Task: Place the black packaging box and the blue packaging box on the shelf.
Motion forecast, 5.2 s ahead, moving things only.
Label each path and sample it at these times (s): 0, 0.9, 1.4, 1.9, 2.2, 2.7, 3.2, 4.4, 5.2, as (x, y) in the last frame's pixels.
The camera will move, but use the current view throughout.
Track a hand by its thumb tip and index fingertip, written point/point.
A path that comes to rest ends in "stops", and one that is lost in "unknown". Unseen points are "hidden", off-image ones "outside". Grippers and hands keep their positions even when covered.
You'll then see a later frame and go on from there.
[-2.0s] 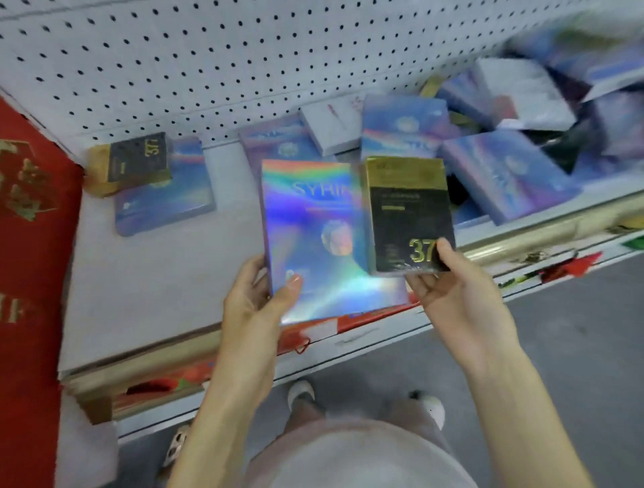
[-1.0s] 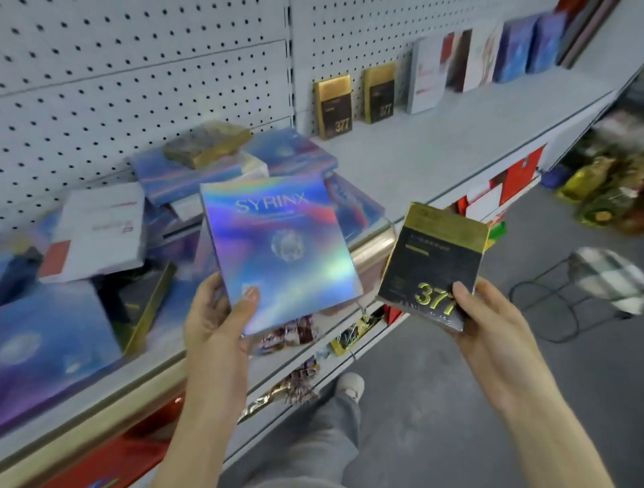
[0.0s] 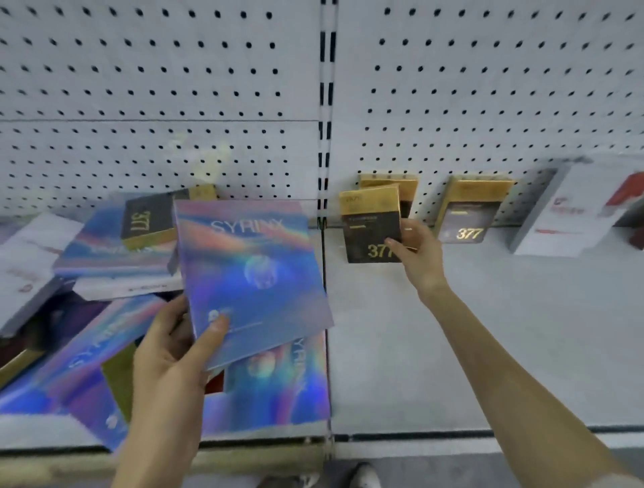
blue holographic SYRINX box: (255, 279) (316, 258) outside outside outside outside outside hidden hidden
left hand: (234, 321)/(214, 292) (283, 286)/(274, 266) outside/(631, 370) outside outside outside outside outside outside
right hand: (389, 240)/(395, 224) (425, 263)/(415, 263) outside outside outside outside outside outside outside

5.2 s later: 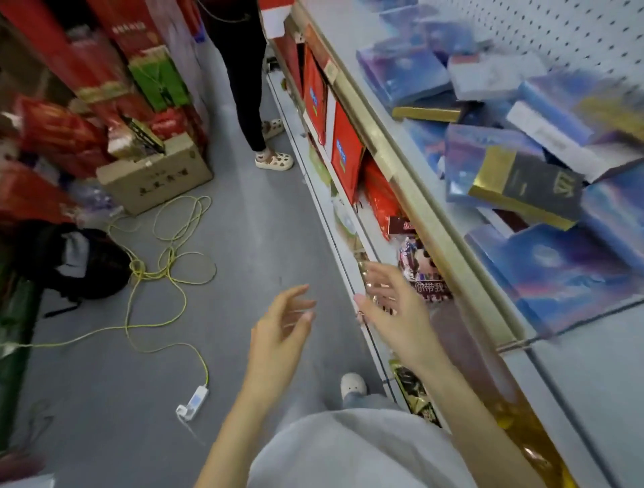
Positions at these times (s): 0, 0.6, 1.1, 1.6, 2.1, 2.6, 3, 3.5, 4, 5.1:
blue holographic SYRINX box: hidden (411, 17) (411, 17) (411, 17) (411, 17) (402, 19) (363, 17) (370, 37) (369, 37) (382, 16)
left hand: (308, 314)/(312, 290) (247, 130)/(246, 116) (263, 91)/(266, 75) (308, 9)/outside (380, 5)/(395, 3) (366, 24)/(384, 29) (335, 8)/(349, 26) (358, 19)/(367, 8) (354, 24)/(361, 16) outside
right hand: (354, 295)/(362, 262) (295, 137)/(302, 116) (312, 57)/(318, 33) (369, 2)/outside (385, 28)/(396, 21) (365, 57)/(383, 56) (368, 48)/(386, 56) (368, 48)/(387, 55) (355, 31)/(366, 47) outside/(380, 14)

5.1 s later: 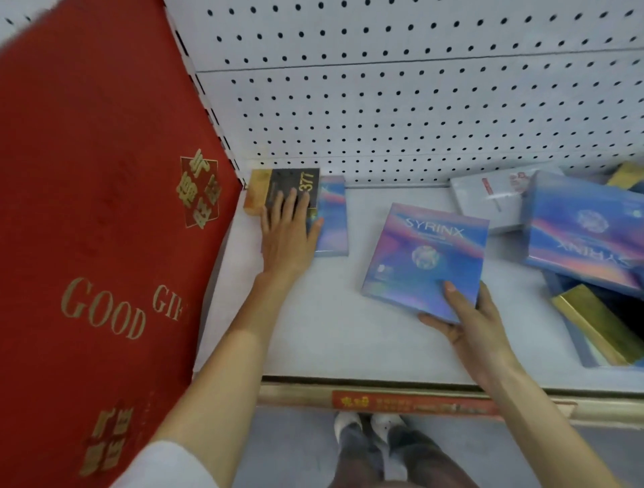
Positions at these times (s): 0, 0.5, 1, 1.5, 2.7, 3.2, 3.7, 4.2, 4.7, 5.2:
blue holographic SYRINX box: (427, 261) (438, 256) (438, 259) (612, 362) outside outside outside outside outside outside
black and gold 377 box: (283, 189) (305, 243) (305, 241) (422, 278) outside outside outside outside outside outside
left hand: (319, 216)/(302, 194) (295, 243)/(260, 238) (311, 246)/(265, 237) (408, 260)/(415, 256) outside outside outside outside outside outside
right hand: (449, 283)/(450, 269) (456, 284)/(458, 268) (454, 285)/(456, 270) outside outside outside outside outside outside outside

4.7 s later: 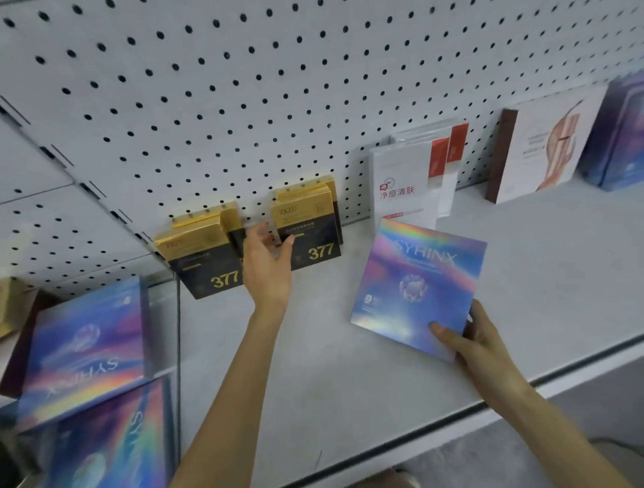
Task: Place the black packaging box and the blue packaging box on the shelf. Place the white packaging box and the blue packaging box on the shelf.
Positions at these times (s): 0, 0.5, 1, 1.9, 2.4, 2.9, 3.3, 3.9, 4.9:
blue holographic SYRINX box: (418, 288) (499, 276) outside outside outside stops
left hand: (289, 234)/(267, 224) (457, 299)/(439, 283) outside outside outside outside outside outside outside
right hand: (433, 326)/(439, 296) (531, 309)/(521, 280) outside outside outside outside outside outside outside

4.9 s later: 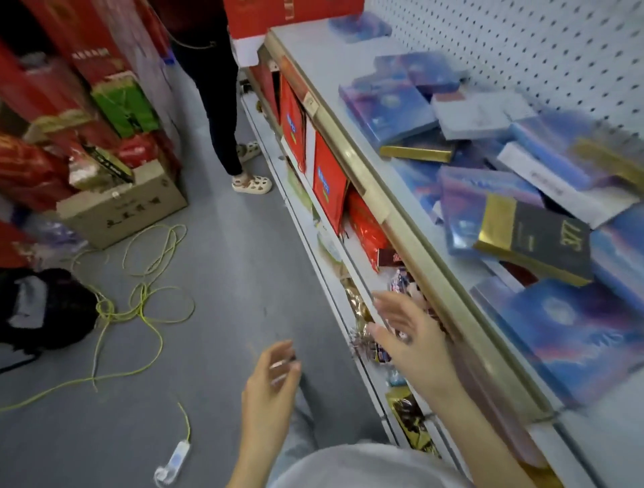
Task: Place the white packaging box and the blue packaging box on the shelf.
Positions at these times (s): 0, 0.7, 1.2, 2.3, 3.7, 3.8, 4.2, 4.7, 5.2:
blue holographic SYRINX box: (387, 109) (387, 109) (389, 109) (384, 71) (461, 178) (481, 223) outside outside outside
white box with red corner: (485, 114) (485, 114) (485, 114) (485, 114) (603, 367) outside outside hidden outside
left hand: (298, 363)/(298, 346) (272, 120)/(275, 102) (360, 81)/(361, 82) (366, 57)/(382, 64) (437, 165)/(462, 169) (455, 204)/(481, 207) (637, 346)/outside outside outside
right hand: (366, 326)/(369, 293) (366, 123)/(373, 108) (390, 121)/(409, 114) (383, 76)/(395, 97) outside outside unknown

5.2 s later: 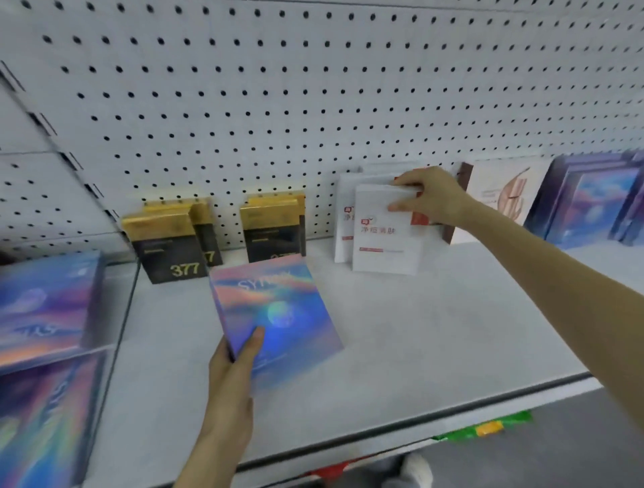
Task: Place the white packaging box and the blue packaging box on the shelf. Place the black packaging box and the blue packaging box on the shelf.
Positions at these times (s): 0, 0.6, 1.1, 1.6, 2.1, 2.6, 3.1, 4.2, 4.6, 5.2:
blue holographic SYRINX box: (276, 318) (344, 309) (546, 259) (616, 233) (599, 218) (598, 219) hidden hidden hidden hidden
left hand: (263, 331)/(263, 317) (330, 325)/(325, 316) (544, 269)/(518, 260) (585, 250)/(577, 241) (566, 228)/(555, 226) (557, 260)/(559, 247) outside unknown
right hand: (389, 207)/(389, 188) (392, 202)/(397, 173) (559, 259)/(542, 245) (628, 246)/(638, 227) (606, 228)/(620, 207) (614, 254)/(629, 238) outside/(396, 486) outside outside outside

